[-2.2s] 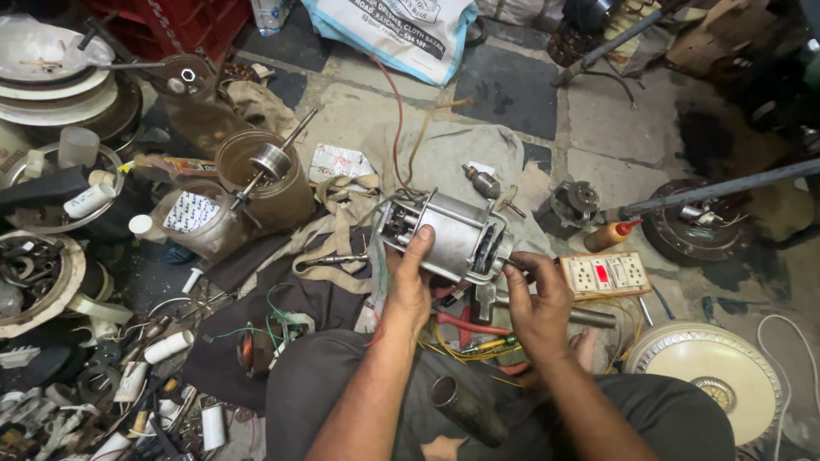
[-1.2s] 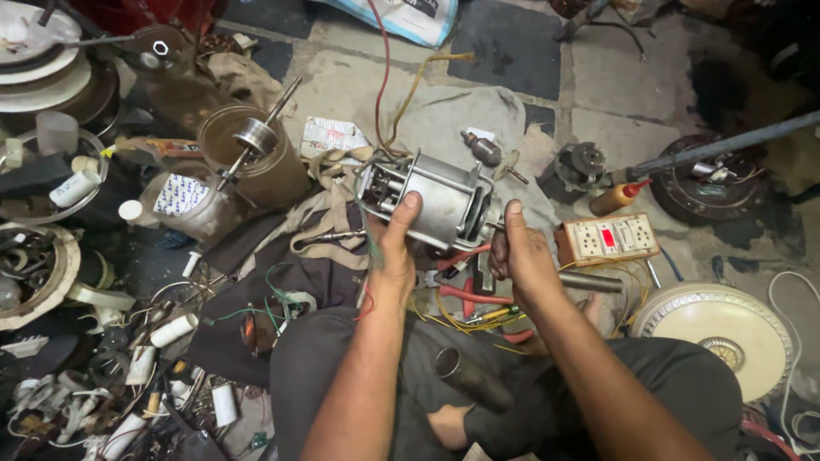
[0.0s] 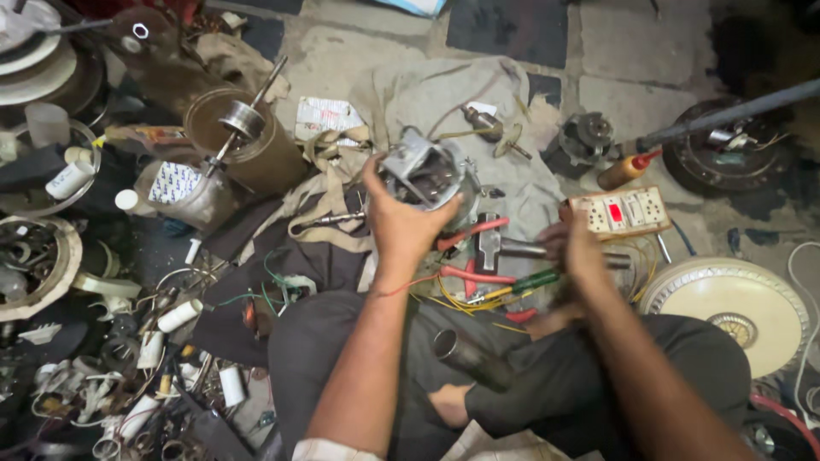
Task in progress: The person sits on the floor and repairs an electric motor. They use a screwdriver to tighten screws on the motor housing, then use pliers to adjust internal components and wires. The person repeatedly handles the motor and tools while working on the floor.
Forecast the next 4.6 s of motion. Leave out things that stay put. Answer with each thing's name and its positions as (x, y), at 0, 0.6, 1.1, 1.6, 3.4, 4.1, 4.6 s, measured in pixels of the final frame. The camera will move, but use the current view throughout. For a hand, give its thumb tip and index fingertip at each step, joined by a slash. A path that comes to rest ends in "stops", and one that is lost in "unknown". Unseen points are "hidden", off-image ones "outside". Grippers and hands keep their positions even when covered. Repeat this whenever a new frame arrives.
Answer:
silver electric motor with wires: (425, 179) (465, 196) (463, 207) stops
short dark metal pipe: (471, 360) (480, 375) (491, 409) hidden (488, 340) (501, 326) (501, 326)
left hand: (458, 198)/(379, 155) (487, 235)/(431, 162) (442, 328)/(430, 320) (480, 350)/(466, 332) unknown
right hand: (586, 206)/(543, 239) (497, 371)/(495, 336) (503, 446)/(502, 377) (510, 415)/(485, 388) (505, 342)/(506, 311) (520, 202)/(515, 191) (511, 189)/(513, 187)

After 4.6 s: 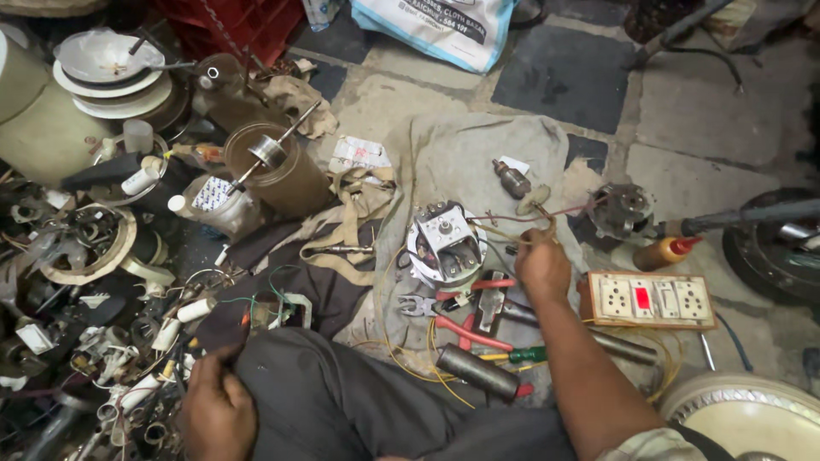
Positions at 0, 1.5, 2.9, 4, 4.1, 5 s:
silver electric motor with wires: (446, 246) (472, 264) (456, 264) (456, 263) (460, 260) (471, 266)
left hand: (229, 372)/(236, 346) (468, 285)/(456, 223) (459, 284)/(449, 223) (459, 287)/(446, 227) (459, 287)/(446, 227) (467, 286)/(457, 229)
right hand: (525, 240)/(529, 238) (503, 261)/(505, 254) (486, 270)/(490, 256) (489, 260)/(490, 253) (490, 261)/(491, 251) (498, 266)/(502, 247)

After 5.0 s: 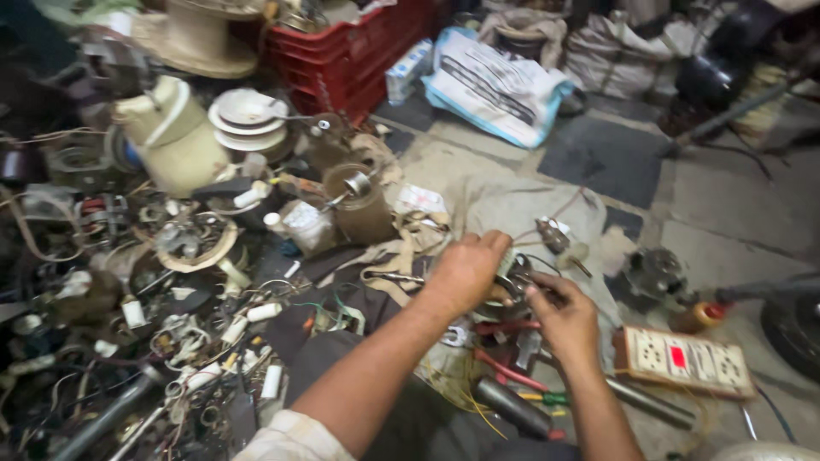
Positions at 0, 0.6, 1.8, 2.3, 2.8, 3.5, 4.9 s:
silver electric motor with wires: (510, 282) (520, 284) (509, 282) (505, 279) (504, 280) (502, 280) (498, 297)
left hand: (505, 299)/(502, 248) (513, 313)/(507, 254) (501, 295)/(498, 247) (502, 300)/(497, 248) (500, 299)/(497, 248) (500, 299)/(496, 247) (516, 288)/(515, 275)
right hand: (533, 289)/(537, 275) (550, 288)/(557, 285) (537, 286)/(538, 277) (533, 287)/(532, 280) (531, 282)/(530, 277) (523, 283)/(528, 275) (517, 298)/(527, 284)

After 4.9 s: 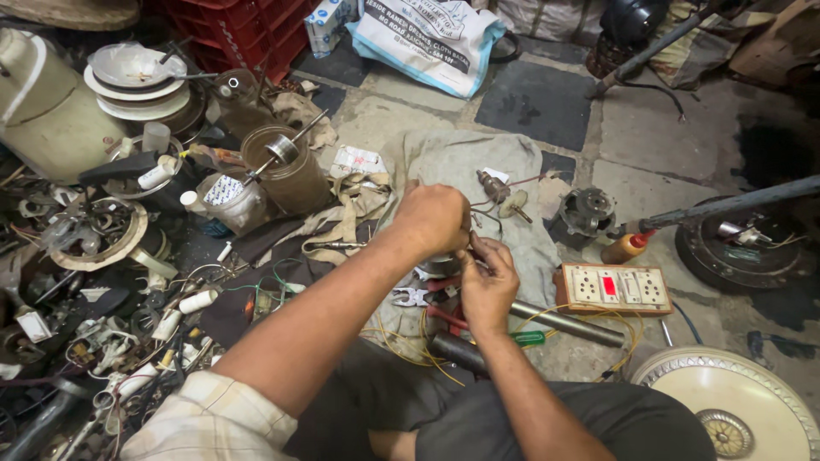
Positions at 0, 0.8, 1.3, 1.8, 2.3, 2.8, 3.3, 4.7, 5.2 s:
silver electric motor with wires: (443, 254) (442, 251) (444, 252) (452, 252) (461, 250) (459, 249) (437, 229) stops
left hand: (460, 242)/(458, 229) (458, 232)/(464, 219) (458, 229)/(459, 216) (458, 233)/(461, 216) (460, 229)/(458, 217) (462, 229)/(463, 217) (368, 214)/(368, 203) (407, 282)/(403, 279) (389, 272)/(384, 270)
right hand: (462, 253)/(471, 237) (463, 251)/(472, 241) (460, 251)/(469, 243) (461, 251)/(477, 238) (459, 252)/(477, 227) (456, 251)/(478, 225) (482, 245)/(498, 216) (515, 275)/(526, 272) (527, 245)/(538, 237)

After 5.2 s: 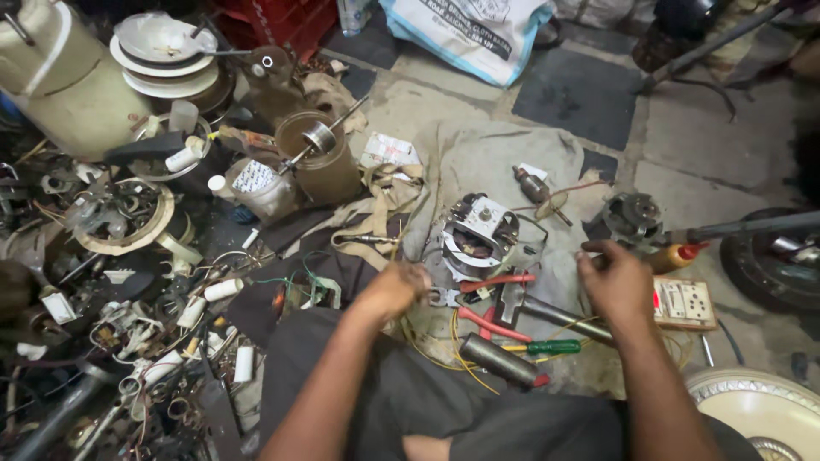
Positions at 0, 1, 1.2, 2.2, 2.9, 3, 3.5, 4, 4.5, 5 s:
left hand: (424, 277)/(417, 273) (441, 209)/(443, 201) (443, 211)/(446, 202) (443, 213)/(442, 199) (446, 213)/(447, 197) (445, 214)/(447, 199) (447, 207)/(448, 199) (450, 211)/(453, 205) stops
right hand: (575, 258)/(585, 249) (480, 240)/(490, 188) (479, 240)/(490, 189) (478, 239)/(489, 188) (480, 242)/(490, 192) stops

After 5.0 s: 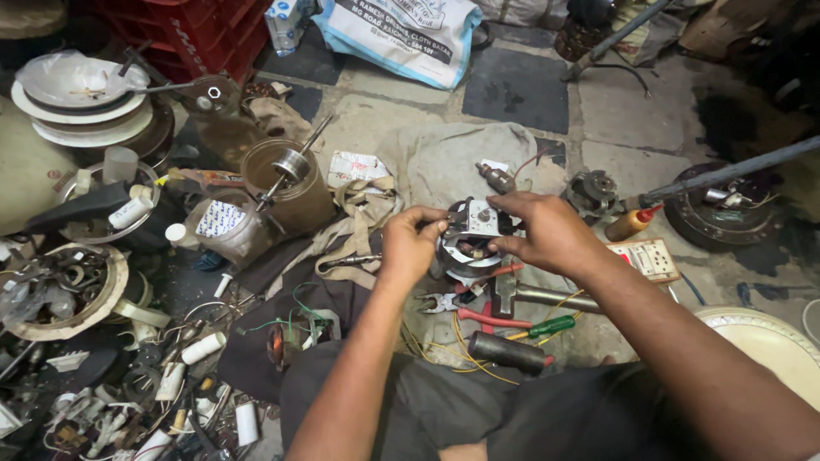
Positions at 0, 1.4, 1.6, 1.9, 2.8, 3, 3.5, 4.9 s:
silver electric motor with wires: (473, 237) (482, 239) (486, 238) (486, 240) (488, 245) (489, 241) (493, 242) (479, 239)
left hand: (444, 225)/(446, 219) (452, 227)/(450, 218) (453, 226)/(449, 218) (454, 235)/(450, 228) (467, 256)/(463, 247) (471, 252)/(466, 245) (473, 245)/(462, 240) (457, 241)/(449, 236)
right hand: (494, 250)/(491, 199) (503, 251)/(498, 202) (506, 252)/(499, 203) (511, 248)/(494, 202) (516, 246)/(487, 206) (516, 245)/(488, 205) (518, 240)/(493, 203) (503, 240)/(483, 203)

